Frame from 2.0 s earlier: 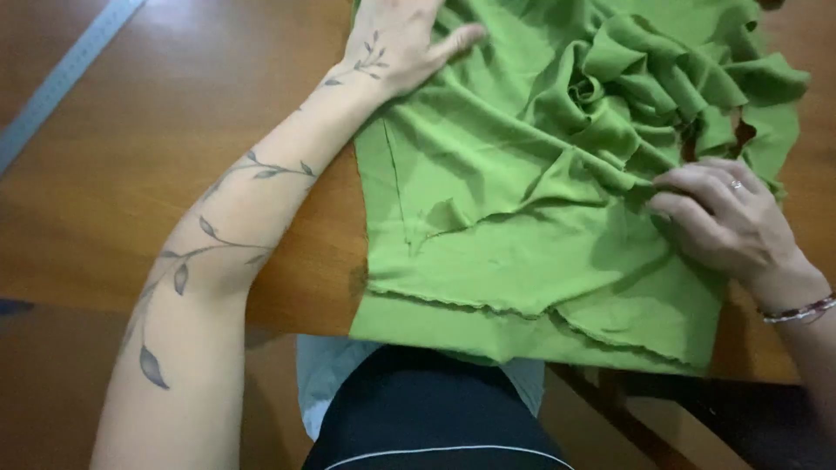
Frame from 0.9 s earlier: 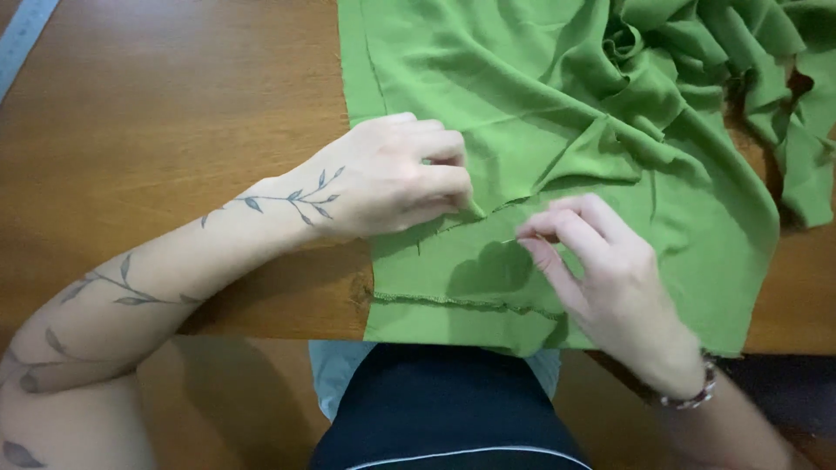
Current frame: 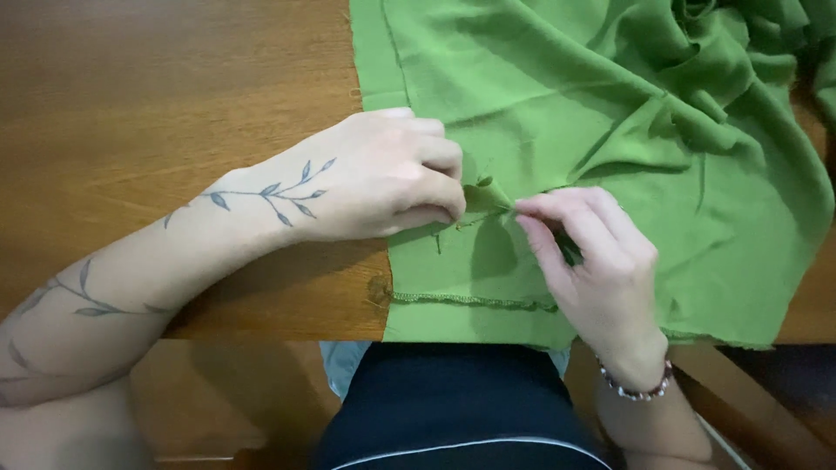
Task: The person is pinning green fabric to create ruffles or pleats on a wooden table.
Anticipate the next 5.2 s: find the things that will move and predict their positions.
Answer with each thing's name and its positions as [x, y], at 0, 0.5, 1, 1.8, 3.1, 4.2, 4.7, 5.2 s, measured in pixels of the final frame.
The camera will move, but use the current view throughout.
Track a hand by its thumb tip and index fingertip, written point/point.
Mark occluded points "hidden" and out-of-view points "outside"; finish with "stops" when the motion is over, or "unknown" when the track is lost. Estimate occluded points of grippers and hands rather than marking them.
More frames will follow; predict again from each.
large green fabric piece: [581, 117] [562, 120] [557, 118] [557, 125] [560, 128] [559, 133] stops
long green fabric strip: [712, 65] [685, 73] [685, 73] [685, 73] [690, 83] stops
thin metal needle: [509, 210] [468, 246] [459, 247] [455, 245] stops
left hand: [454, 210]/[444, 218] [415, 200]/[410, 209] [402, 207]/[387, 231] [413, 227]/[412, 239] [416, 223]/[410, 237] [410, 225]/[422, 229] [424, 221]/[398, 224] [431, 206]/[399, 216]
right hand: [523, 216]/[522, 209] [478, 251]/[504, 249] [476, 254]/[503, 249] [473, 252]/[502, 247] [463, 248]/[495, 243] stops

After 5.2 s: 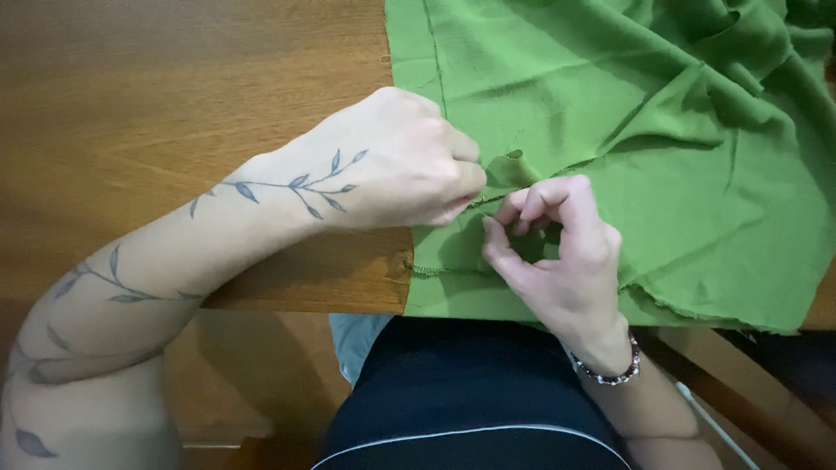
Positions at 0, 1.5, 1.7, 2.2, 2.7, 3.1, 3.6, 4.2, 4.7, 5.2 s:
large green fabric piece: [601, 104] [605, 103] [609, 98] [613, 102] [614, 105] [616, 111] [619, 108] [609, 113] [604, 116] [610, 118]
thin metal needle: [481, 214] [489, 212] [491, 215] [481, 220] hidden hidden hidden [495, 239] [497, 249] [520, 243]
left hand: [459, 180]/[426, 190] [503, 177]/[468, 204] [500, 187]/[484, 203] [474, 217]/[477, 223] [478, 237]/[484, 213] [487, 231]/[491, 220] [488, 222]/[486, 229] [488, 228]/[482, 235] [491, 232]/[483, 234] [485, 240]/[480, 240]
right hand: [493, 220]/[529, 220] [499, 214]/[527, 223] [500, 218]/[521, 224] [488, 219]/[512, 224] [491, 223]/[531, 223] [497, 222]/[538, 207] [495, 226]/[537, 218] [493, 252]/[543, 273] [492, 281]/[540, 316] [543, 260]/[605, 272]

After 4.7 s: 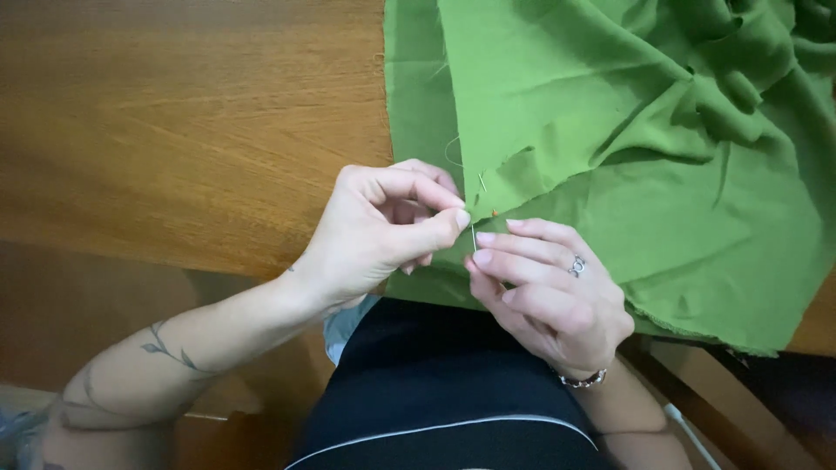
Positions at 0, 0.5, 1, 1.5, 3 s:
thin metal needle: [473, 238] [493, 232] [477, 229] [474, 233] [472, 239]
left hand: [467, 220]/[460, 221] [462, 227]/[458, 227] [455, 232]/[453, 231] stops
right hand: [465, 268]/[508, 307] [515, 252]/[573, 268] [494, 245]/[548, 268] [493, 247]/[552, 281] [481, 269]/[534, 306]

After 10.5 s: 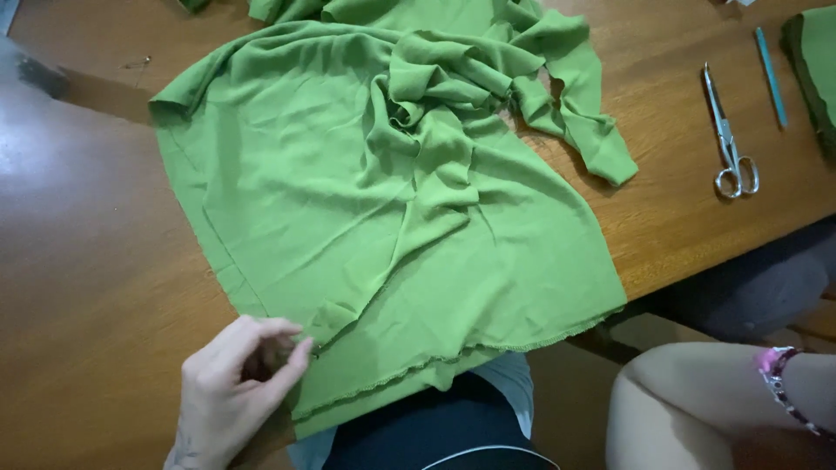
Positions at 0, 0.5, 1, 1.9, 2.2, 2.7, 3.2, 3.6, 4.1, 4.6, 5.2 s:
long green fabric strip: [451, 117] [447, 120] [415, 138] [409, 149] [411, 149] [409, 152] [404, 159] [409, 162] [410, 166] [417, 168] [415, 174]
left hand: [310, 349]/[303, 336] [335, 362]/[310, 331] [295, 328]/[291, 332] [278, 338]/[309, 319] [278, 343]/[295, 343] [289, 368]/[282, 371] [292, 364]/[271, 381] [298, 363]/[273, 385] [297, 356]/[281, 372] [303, 345]/[280, 363] [346, 328]/[316, 331]

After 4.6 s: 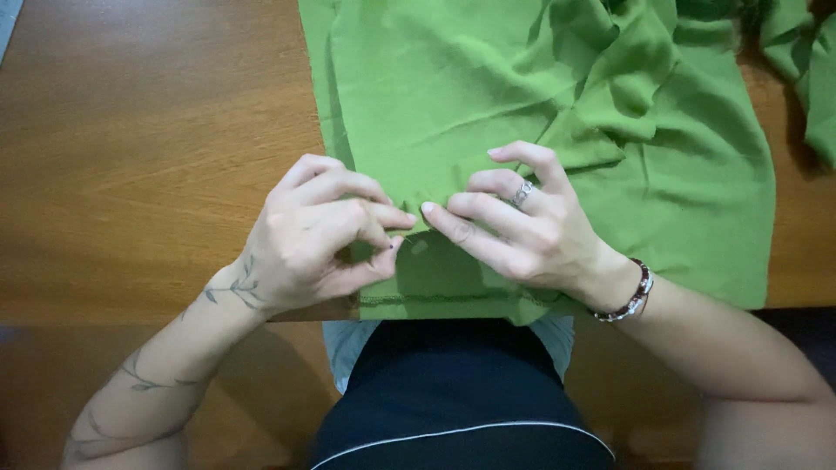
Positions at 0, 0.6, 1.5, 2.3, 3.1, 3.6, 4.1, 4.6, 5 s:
large green fabric piece: [529, 111] [532, 113] [532, 92] [477, 108] [485, 95] [500, 108] stops
long green fabric strip: [640, 52] [635, 59] outside outside [566, 58] [619, 12] [623, 30] stops
metal safety pin: hidden hidden hidden hidden hidden [491, 212] [516, 223] [450, 204] hidden
left hand: [403, 233]/[375, 244] [458, 231]/[422, 223] [446, 205]/[435, 206] [435, 207]/[424, 208] [424, 202]/[424, 202] [430, 195]/[418, 202] stops
right hand: [444, 204]/[429, 208] [438, 208]/[448, 212] [454, 199]/[447, 190] unknown

